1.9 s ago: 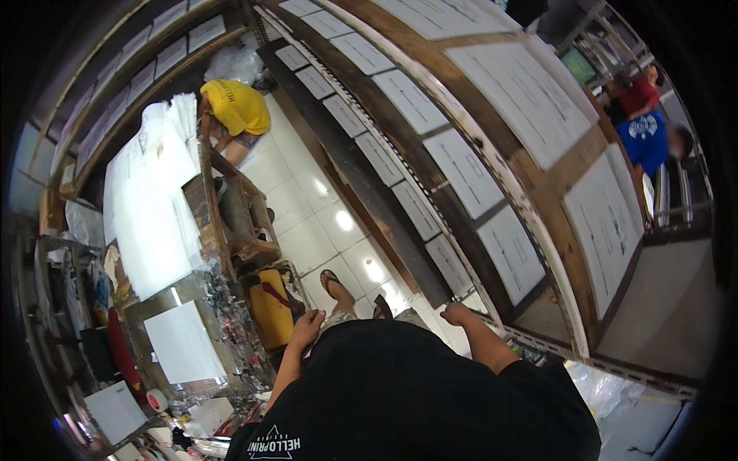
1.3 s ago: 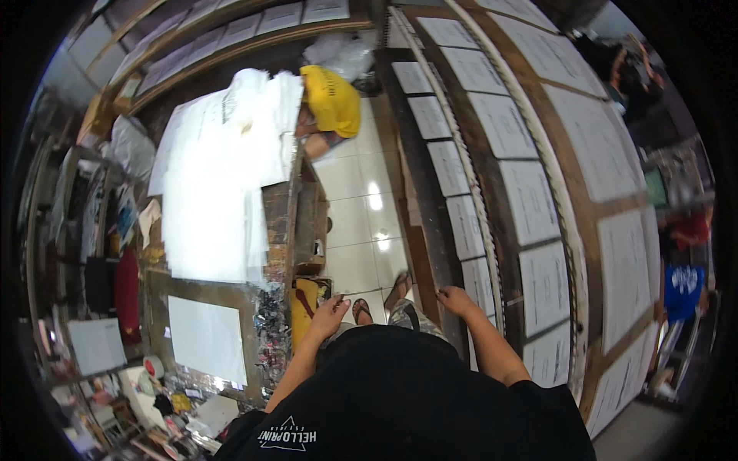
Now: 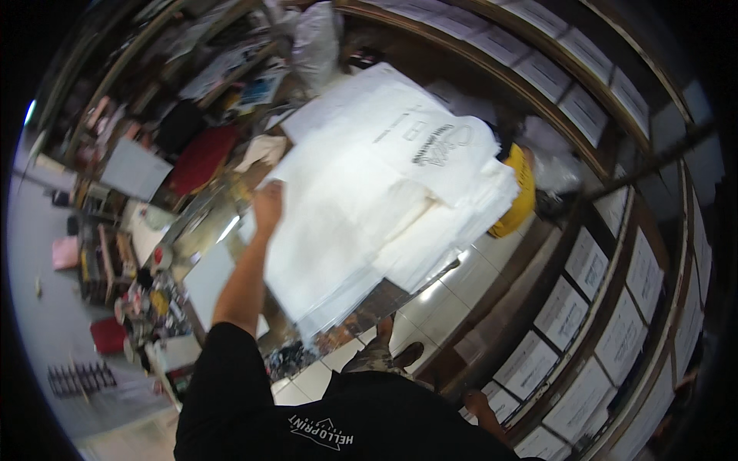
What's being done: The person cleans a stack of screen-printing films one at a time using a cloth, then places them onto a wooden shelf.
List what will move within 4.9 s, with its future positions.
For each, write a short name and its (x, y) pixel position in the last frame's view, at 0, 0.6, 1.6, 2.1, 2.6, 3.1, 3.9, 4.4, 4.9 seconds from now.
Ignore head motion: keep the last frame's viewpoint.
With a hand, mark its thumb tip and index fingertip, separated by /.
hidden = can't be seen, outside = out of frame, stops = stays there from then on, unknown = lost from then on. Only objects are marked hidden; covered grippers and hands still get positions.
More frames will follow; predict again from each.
beige cloth (spare piece): (262, 151) (244, 152) (213, 165) (369, 213) (510, 234) (512, 239) (521, 251) (532, 246) (539, 254)
left hand: (279, 186)/(278, 183) (259, 156)/(254, 152) (213, 154)/(207, 141) (348, 174)/(344, 163) (480, 212)/(489, 214) (501, 241)/(496, 224) (512, 240)/(506, 236) (534, 235)/(522, 224) (538, 241)/(533, 233)
right hand: (463, 397)/(464, 395) (430, 404)/(432, 405) (461, 363)/(464, 360) (524, 241)/(528, 210) (523, 243)/(518, 234) (521, 246)/(516, 240) (531, 246)/(539, 235) (551, 242)/(547, 238) (559, 234)/(553, 232)

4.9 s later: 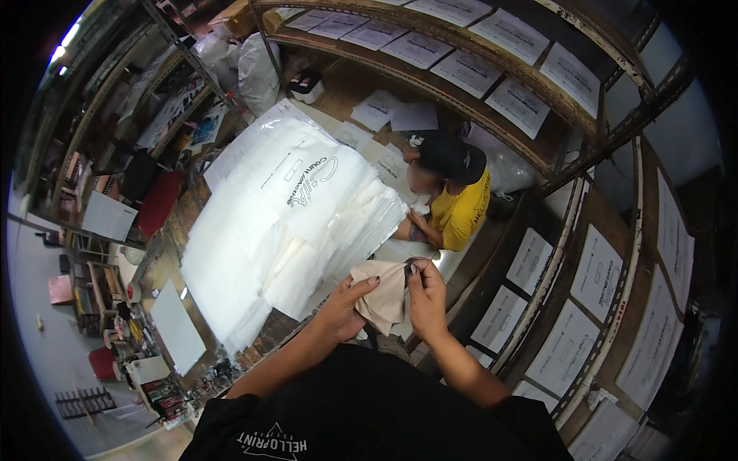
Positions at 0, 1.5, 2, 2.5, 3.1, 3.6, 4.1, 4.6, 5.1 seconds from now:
beige cloth (spare piece): (381, 294) (347, 279) (336, 285) (334, 295) (328, 313) (263, 320) (175, 287) (173, 253) (173, 253)
beige wiping cloth: hidden hidden hidden hidden hidden (446, 240) (418, 327) (409, 332) (373, 346)
left hand: (376, 281)/(382, 270) (313, 281)/(310, 261) (291, 290)/(277, 264) (276, 295)/(282, 290) (295, 311)/(303, 301) (225, 313)/(230, 307) (144, 274)/(140, 281) (207, 247)/(193, 234) (369, 330)/(377, 310)
right hand: (412, 271)/(406, 268) (384, 259)/(373, 245) (361, 268)/(359, 251) (357, 279)/(362, 275) (329, 316)/(330, 314) (468, 228)/(457, 210) (438, 293)/(424, 295) (416, 327)/(414, 312) (372, 347)/(379, 323)

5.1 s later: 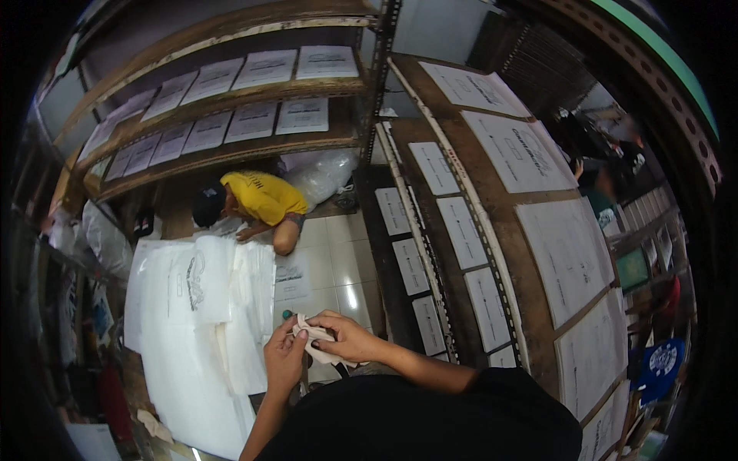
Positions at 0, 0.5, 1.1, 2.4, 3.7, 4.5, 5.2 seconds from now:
beige wiping cloth: (319, 342) (326, 324) (288, 343) (374, 370) (358, 376) (341, 388) (337, 418)
translucent plastic solvent bottle: outside outside outside outside outside outside (266, 420)
left hand: (304, 333)/(298, 318) (310, 316)/(308, 303) (262, 344)/(276, 342) outside outside outside (260, 442)/(220, 408)
right hand: (319, 343)/(307, 323) (325, 322)/(316, 309) (291, 343)/(276, 330) (371, 369)/(369, 361) (360, 379)/(353, 369) (343, 391)/(333, 381) (353, 422)/(339, 404)

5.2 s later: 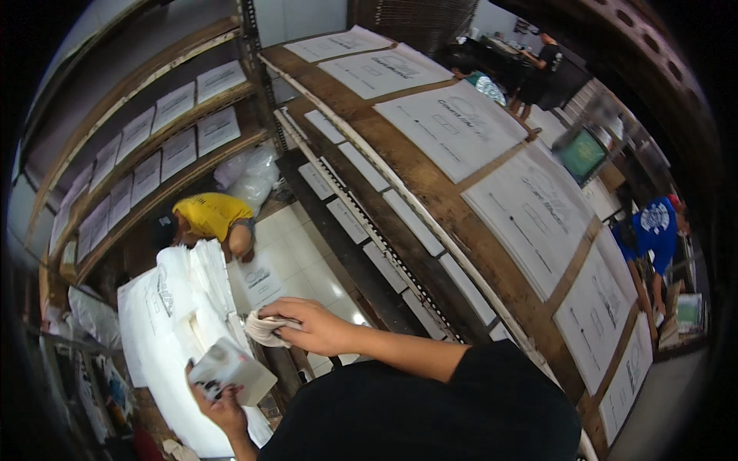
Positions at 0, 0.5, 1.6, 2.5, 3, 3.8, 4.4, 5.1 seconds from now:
beige wiping cloth: (268, 330) (375, 359) (425, 366) (427, 375) (385, 385) (354, 387) (344, 379) (339, 387)
translucent plastic solvent bottle: (233, 372) (328, 354) (373, 375) (380, 378) (322, 414) (282, 420) (271, 414) (275, 432)
left hand: (222, 386)/(189, 368) (332, 373)/(309, 326) (375, 387)/(359, 344) (377, 400)/(359, 357) (345, 422)/(330, 378) (309, 428)/(300, 382) (298, 424)/(290, 376) (304, 434)/(275, 396)
right hand: (284, 332)/(263, 313) (378, 367)/(372, 344) (426, 375)/(424, 352) (422, 382)/(418, 361) (389, 388)/(375, 366) (358, 389)/(342, 369) (349, 384)/(332, 364) (342, 391)/(322, 372)

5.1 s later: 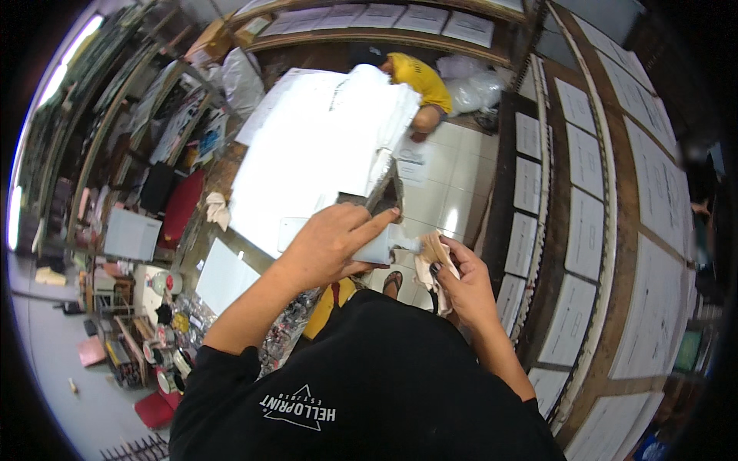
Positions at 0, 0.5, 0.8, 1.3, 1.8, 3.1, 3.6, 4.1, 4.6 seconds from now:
beige wiping cloth: (435, 265) (403, 256) (425, 257) (441, 261) (460, 275) (551, 262) (568, 284) (577, 331) (621, 297)
translucent plastic solvent bottle: (352, 241) (337, 243) (258, 241) (202, 244) (196, 231) hidden hidden hidden hidden
left hand: (367, 268)/(395, 211) (339, 262)/(311, 232) (260, 242)/(238, 244) (196, 237)/(186, 252) (189, 227)/(174, 239) (504, 204)/(508, 193) (623, 164)/(630, 152) (622, 177)/(638, 162) (621, 175)/(637, 158)
right hand: (434, 269)/(435, 241) (404, 253)/(400, 226) (429, 257)/(426, 233) (443, 263)/(444, 242) (462, 277)/(468, 260) (552, 274)/(563, 255) (564, 292)/(581, 285) (579, 337)/(590, 344) (627, 302)/(633, 309)

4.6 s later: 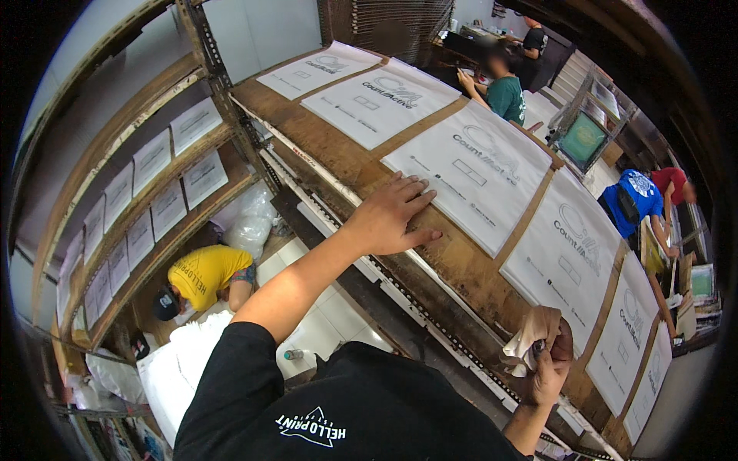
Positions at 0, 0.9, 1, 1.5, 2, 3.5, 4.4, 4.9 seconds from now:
beige wiping cloth: (533, 337) (545, 312) (546, 310) (447, 216) (418, 182) (397, 194) (444, 233) (476, 262)
white Count//Active printed film: (470, 171) (456, 186) (457, 186) (457, 183) (455, 189) stops
left hand: (434, 235)/(432, 192) (386, 279)/(394, 223) (383, 272)/(388, 216) (382, 257)/(378, 201) (382, 270)/(388, 212) (389, 242)/(381, 197) stops
right hand: (542, 349)/(551, 318) (545, 321)/(565, 295) (547, 318)/(565, 294) (455, 235)/(446, 205) (427, 190)/(415, 173) (403, 202)/(400, 197) (456, 243)/(444, 235) (487, 275)/(476, 266)

